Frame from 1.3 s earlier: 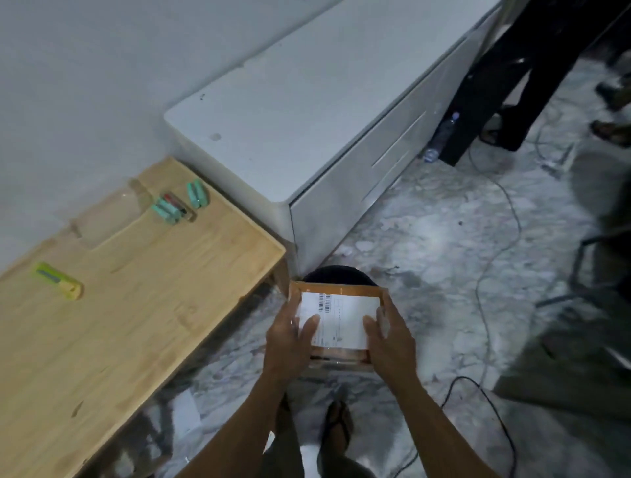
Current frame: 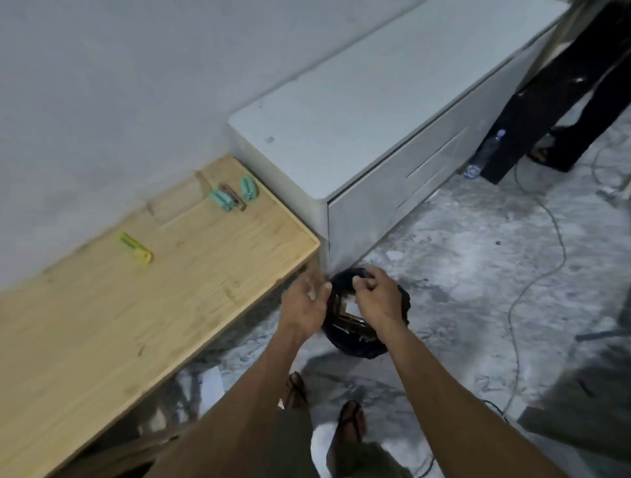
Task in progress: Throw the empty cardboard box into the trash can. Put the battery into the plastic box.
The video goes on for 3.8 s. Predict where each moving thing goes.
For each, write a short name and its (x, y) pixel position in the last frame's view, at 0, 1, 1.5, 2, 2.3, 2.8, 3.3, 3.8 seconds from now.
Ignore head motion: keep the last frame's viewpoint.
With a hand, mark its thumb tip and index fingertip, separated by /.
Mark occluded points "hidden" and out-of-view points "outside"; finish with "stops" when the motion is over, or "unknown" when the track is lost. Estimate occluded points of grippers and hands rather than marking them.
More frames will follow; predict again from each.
bunch of teal and red batteries: (234, 194) (234, 194) (234, 194) (228, 196) (230, 198) (171, 179) (168, 200) (169, 203)
left hand: (327, 285)/(319, 272) (144, 224)/(120, 224) (154, 202)/(122, 203) stops
right hand: (358, 276)/(364, 267) (211, 190)/(230, 177) (202, 195)/(220, 172) (208, 192)/(222, 180) (212, 196)/(219, 179) (156, 179)/(151, 160) (158, 201)/(152, 194) (159, 198)/(149, 191)

